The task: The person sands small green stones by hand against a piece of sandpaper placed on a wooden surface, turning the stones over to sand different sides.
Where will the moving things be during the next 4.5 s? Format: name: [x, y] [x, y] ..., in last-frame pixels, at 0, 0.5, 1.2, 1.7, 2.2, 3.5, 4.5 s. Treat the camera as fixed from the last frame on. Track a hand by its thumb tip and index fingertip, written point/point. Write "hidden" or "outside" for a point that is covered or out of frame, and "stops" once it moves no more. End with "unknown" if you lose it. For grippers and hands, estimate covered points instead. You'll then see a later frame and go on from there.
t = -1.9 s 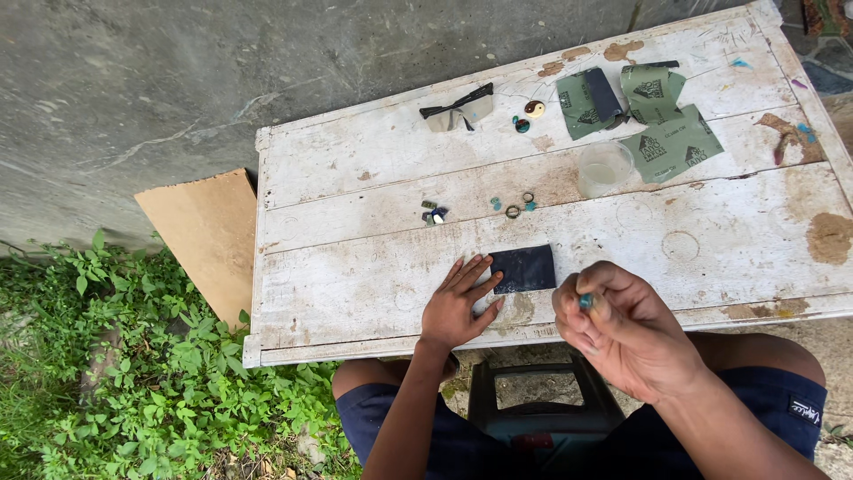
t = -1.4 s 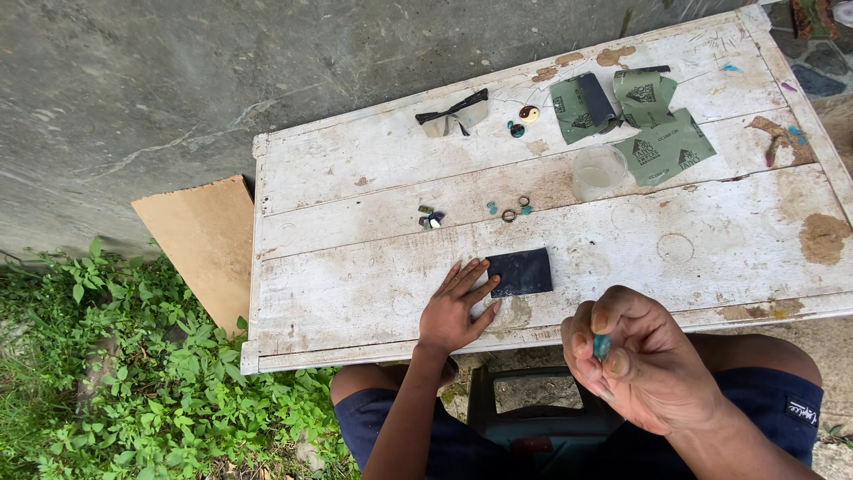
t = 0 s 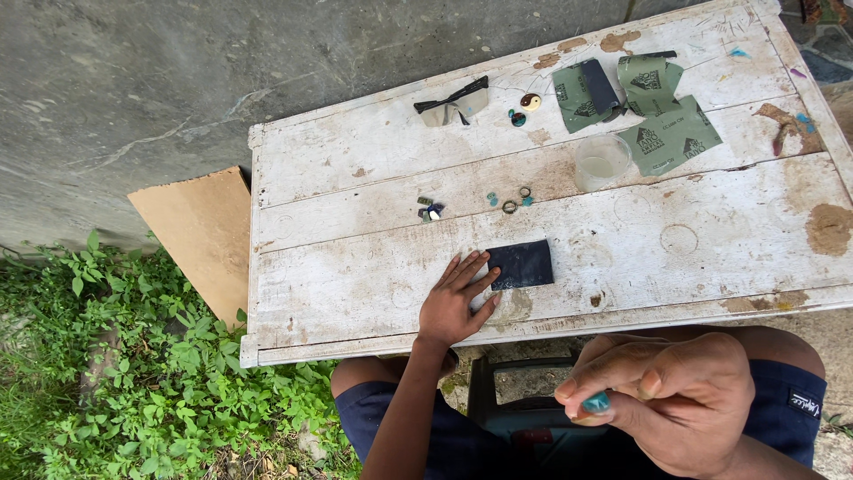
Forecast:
small teal-green stone: [597, 401] [596, 406] [597, 396] [592, 393] [588, 393] [588, 401] [563, 299]
right hand: [595, 412]/[646, 385] [589, 419]/[639, 387] [602, 407]/[620, 381] [594, 406]/[599, 378] [589, 410]/[595, 386] [588, 418]/[594, 396] [577, 307]/[562, 287]

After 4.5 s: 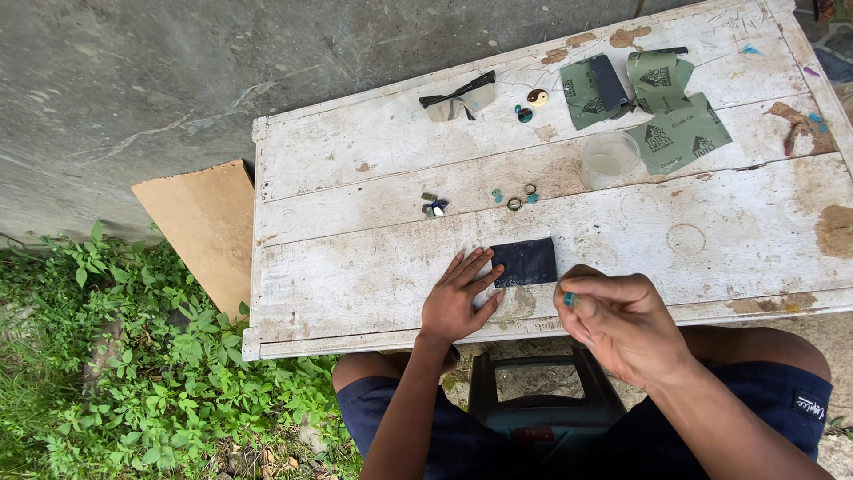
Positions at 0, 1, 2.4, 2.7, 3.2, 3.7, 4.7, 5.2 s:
small teal-green stone: [569, 299] hidden hidden hidden hidden hidden [577, 285] [601, 366]
right hand: [584, 307]/[569, 287] [544, 263]/[541, 261] [545, 263]/[542, 261] [546, 263]/[544, 260] [545, 269]/[540, 267] [539, 275]/[535, 273] [585, 289]/[563, 267] [607, 372]/[596, 356]

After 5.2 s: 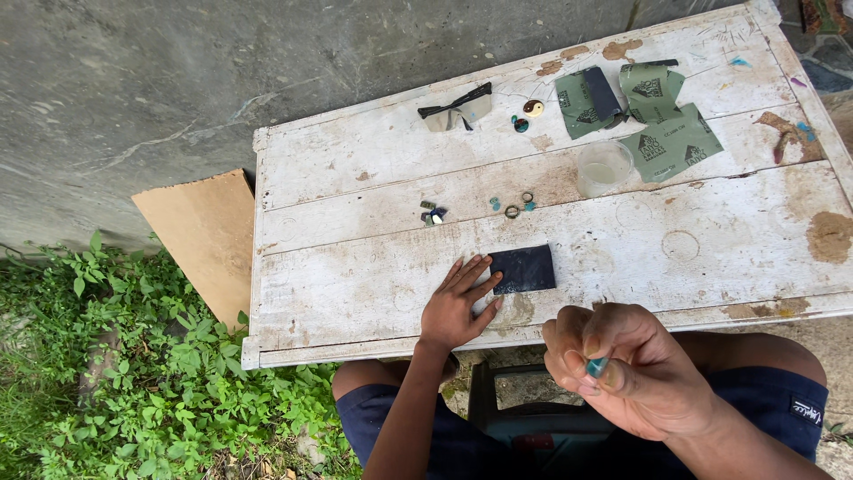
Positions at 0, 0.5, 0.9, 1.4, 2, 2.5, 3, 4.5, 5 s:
small teal-green stone: [596, 367] [593, 393] [593, 394] [592, 388] [562, 395] [583, 412] stops
right hand: [602, 373]/[591, 357] [598, 409]/[592, 388] [593, 407]/[596, 392] [596, 401]/[592, 381] [580, 411]/[570, 407] [581, 425]/[621, 405] [583, 427]/[591, 411] [584, 425]/[592, 411] [578, 423]/[585, 407]

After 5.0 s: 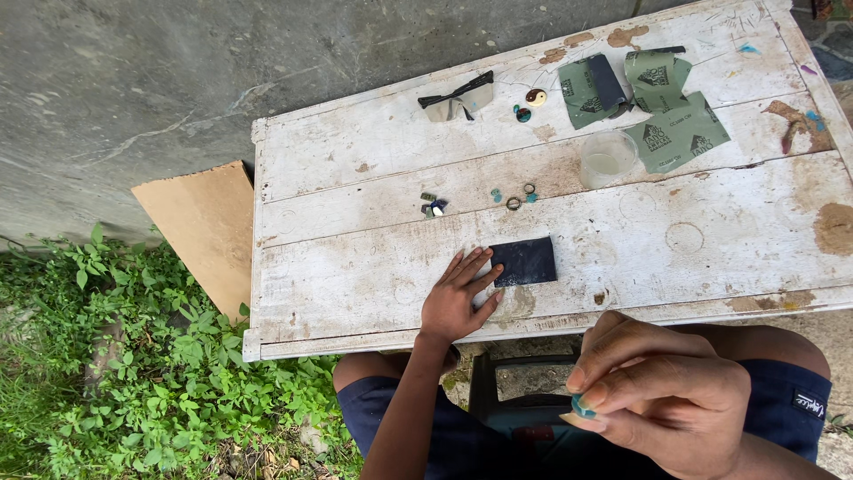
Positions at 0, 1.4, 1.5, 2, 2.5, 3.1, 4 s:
small teal-green stone: [581, 407] [590, 372] [593, 373] [589, 382] [587, 389] [588, 388] [583, 394]
right hand: [580, 419]/[588, 402] [601, 390]/[594, 360] [606, 390]/[595, 363] [600, 399]/[599, 381] [599, 403]/[593, 393] [599, 399]/[596, 384] [588, 406]/[589, 398]

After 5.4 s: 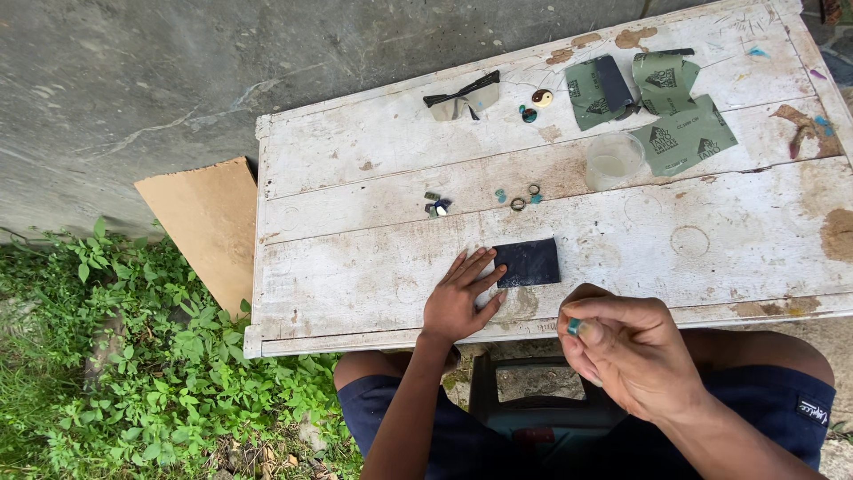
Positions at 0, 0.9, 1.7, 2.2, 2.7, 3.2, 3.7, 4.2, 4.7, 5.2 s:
right hand: [587, 336]/[573, 312] [546, 260]/[541, 257] [558, 261]/[545, 254] [552, 263]/[542, 258] [553, 264]/[547, 257] [550, 266]/[543, 262] [550, 271]/[538, 265] [551, 270]/[541, 264] [554, 274]/[537, 271] [556, 276]/[538, 270]

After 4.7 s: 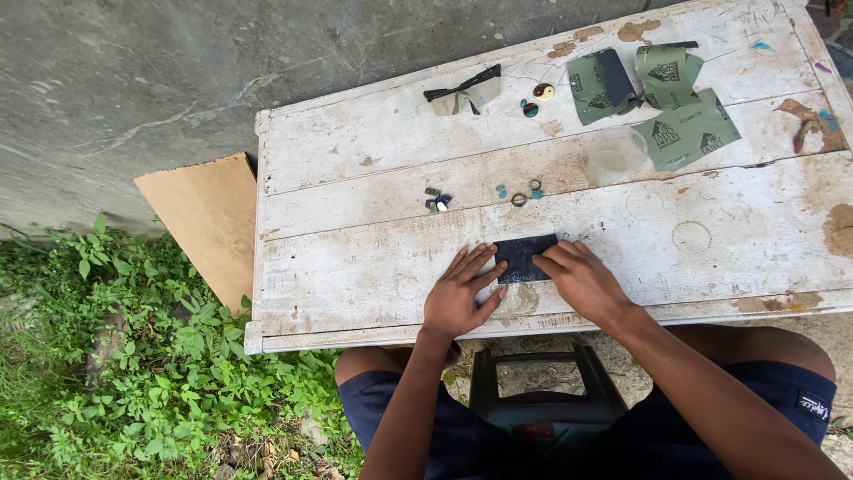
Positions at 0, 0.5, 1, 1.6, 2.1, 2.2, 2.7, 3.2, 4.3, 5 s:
small teal-green stone: hidden hidden hidden hidden hidden hidden hidden hidden [564, 255] [637, 400]
right hand: [554, 270]/[538, 266] [557, 271]/[539, 266] [546, 267]/[536, 264] [552, 263]/[542, 258] [554, 264]/[541, 261] [549, 272]/[536, 267] [546, 272]/[539, 266] [544, 271]/[535, 265] [574, 264]/[556, 237] [646, 422]/[646, 393]

